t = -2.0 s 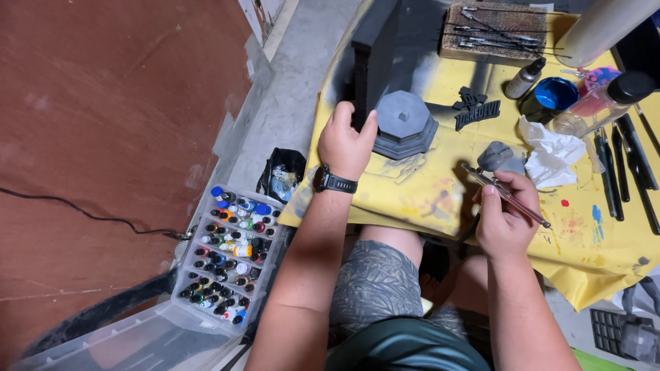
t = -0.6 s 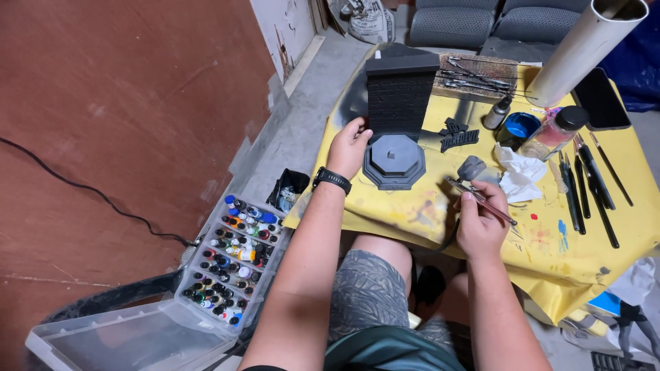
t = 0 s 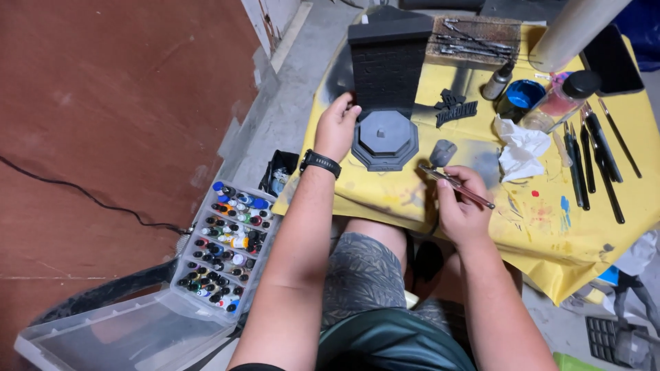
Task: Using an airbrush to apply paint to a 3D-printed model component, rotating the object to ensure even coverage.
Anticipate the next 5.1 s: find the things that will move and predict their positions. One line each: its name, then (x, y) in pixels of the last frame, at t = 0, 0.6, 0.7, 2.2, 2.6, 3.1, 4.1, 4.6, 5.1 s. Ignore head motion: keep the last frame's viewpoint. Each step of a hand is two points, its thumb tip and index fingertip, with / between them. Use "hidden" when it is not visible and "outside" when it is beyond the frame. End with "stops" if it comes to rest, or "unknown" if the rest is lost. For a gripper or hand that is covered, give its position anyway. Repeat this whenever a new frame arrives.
airbrush with red handle and paint cup: (454, 184) (447, 186) (446, 185) (448, 171) (447, 168) (447, 167) (441, 171) (426, 175) (428, 181)
right hand: (448, 177)/(449, 168) (436, 179)/(440, 173) (436, 179)/(440, 173) (438, 166)/(445, 159) (437, 165)/(445, 160) (437, 164)/(444, 159) (430, 168)/(439, 163) (416, 173)/(423, 166) (417, 177)/(422, 168)

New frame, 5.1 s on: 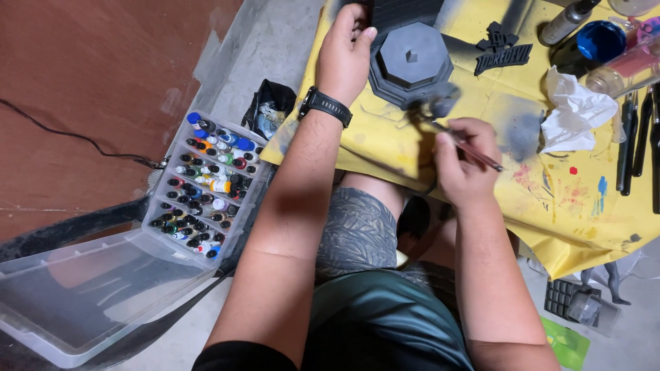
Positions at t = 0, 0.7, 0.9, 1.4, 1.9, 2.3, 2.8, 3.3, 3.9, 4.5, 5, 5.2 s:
airbrush with red handle and paint cup: (458, 141) (462, 138) (462, 138) (474, 137) (476, 134) (469, 133) stops
right hand: (445, 135)/(454, 124) (450, 133)/(460, 125) (450, 133)/(461, 126) (464, 130)/(475, 118) (466, 127)/(477, 118) (459, 128)/(471, 121) stops

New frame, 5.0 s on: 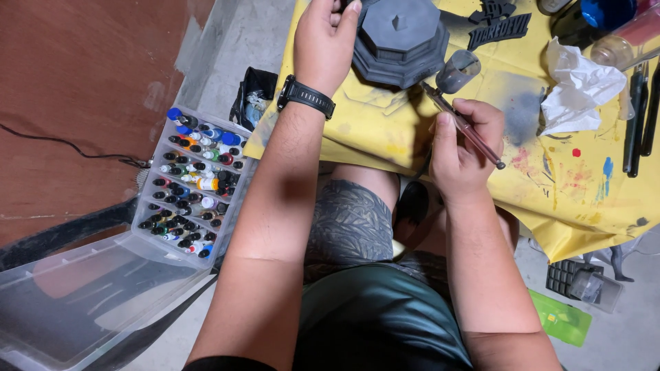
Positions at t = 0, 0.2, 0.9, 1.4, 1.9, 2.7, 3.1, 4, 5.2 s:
airbrush with red handle and paint cup: (458, 120) (461, 118) (463, 117) (465, 117) (468, 117) (471, 117) stops
right hand: (447, 116)/(461, 107) (450, 113)/(464, 105) (452, 111)/(466, 104) (455, 111)/(468, 104) (457, 113)/(470, 105) (459, 111)/(472, 103) (461, 110)/(475, 101) stops

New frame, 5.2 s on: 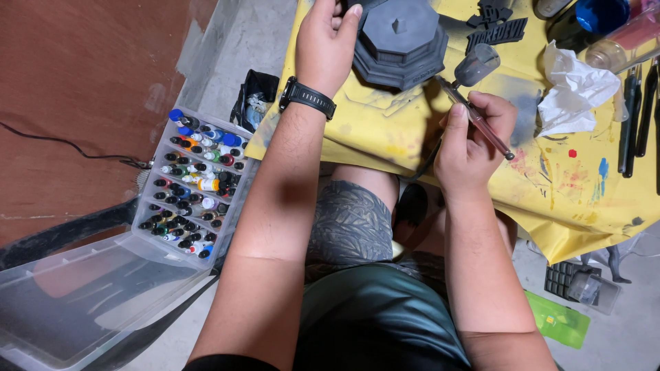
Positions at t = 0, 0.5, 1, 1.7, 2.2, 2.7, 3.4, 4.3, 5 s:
airbrush with red handle and paint cup: (471, 113) (486, 112) (490, 103) (487, 103) (484, 105) (480, 107) (476, 110) (473, 112) (486, 111)
right hand: (462, 109)/(475, 100) (478, 105)/(492, 93) (481, 95)/(493, 84) (476, 96)/(491, 88) (473, 99)/(487, 91) (469, 101)/(483, 94) (463, 104)/(477, 96) (461, 108)/(475, 95) (476, 106)/(488, 95)

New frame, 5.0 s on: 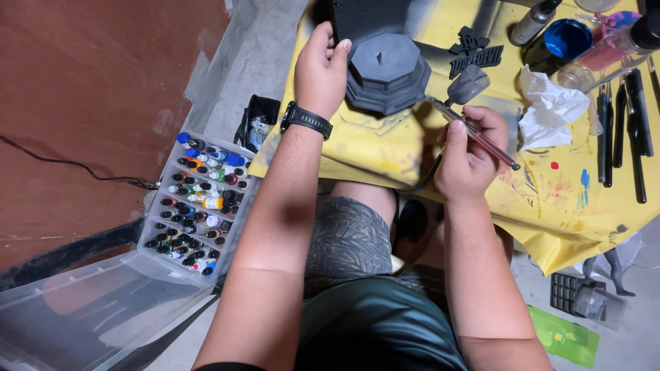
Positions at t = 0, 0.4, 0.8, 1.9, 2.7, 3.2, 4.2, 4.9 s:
airbrush with red handle and paint cup: (468, 128) (462, 131) (454, 128) (451, 128) (449, 129) (450, 129) (441, 132) (436, 132)
left hand: (344, 44)/(344, 34) (339, 43)/(335, 36) (336, 39)/(329, 19) (337, 40)/(328, 20) (336, 40)/(330, 21) (337, 41)/(329, 22) (338, 40)/(331, 26) (338, 40)/(333, 31)
right hand: (459, 123)/(469, 113) (450, 125)/(457, 116) (441, 122)/(447, 112) (437, 121)/(445, 115) (435, 122)/(443, 116) (436, 121)/(445, 116) (426, 126)/(436, 119) (421, 128)/(430, 120)

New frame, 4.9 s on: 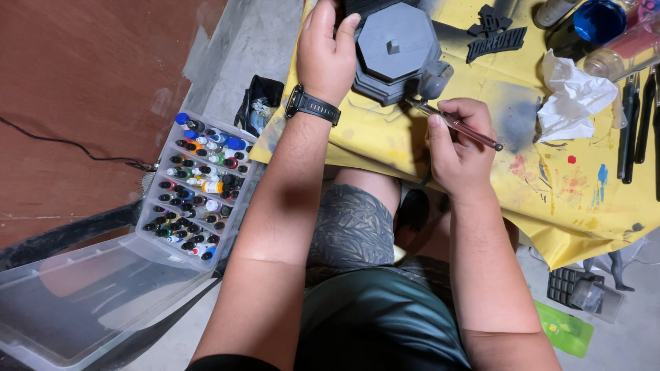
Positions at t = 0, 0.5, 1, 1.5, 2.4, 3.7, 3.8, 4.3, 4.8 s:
gray octagonal model base with black brick wall: (391, 26) (391, 26) (393, 12) (390, 8) (391, 13) (374, 10) (375, 11) (379, 12) (388, 16)
airbrush with red handle and paint cup: (452, 122) (447, 123) (485, 119) (472, 116) (462, 116) (507, 208) (504, 213) (492, 210) (541, 200)
left hand: (350, 17)/(345, 7) (351, 17)/(346, 6) (349, 12)/outside (356, 14)/outside (357, 16)/outside (341, 8)/outside (342, 8)/outside (349, 8)/outside (323, 4)/outside
right hand: (435, 116)/(446, 108) (432, 118)/(441, 110) (474, 112)/(488, 99) (462, 109)/(473, 95) (451, 110)/(461, 100) (500, 194)/(489, 184) (501, 200)/(488, 189) (485, 204)/(475, 191) (528, 188)/(521, 175)

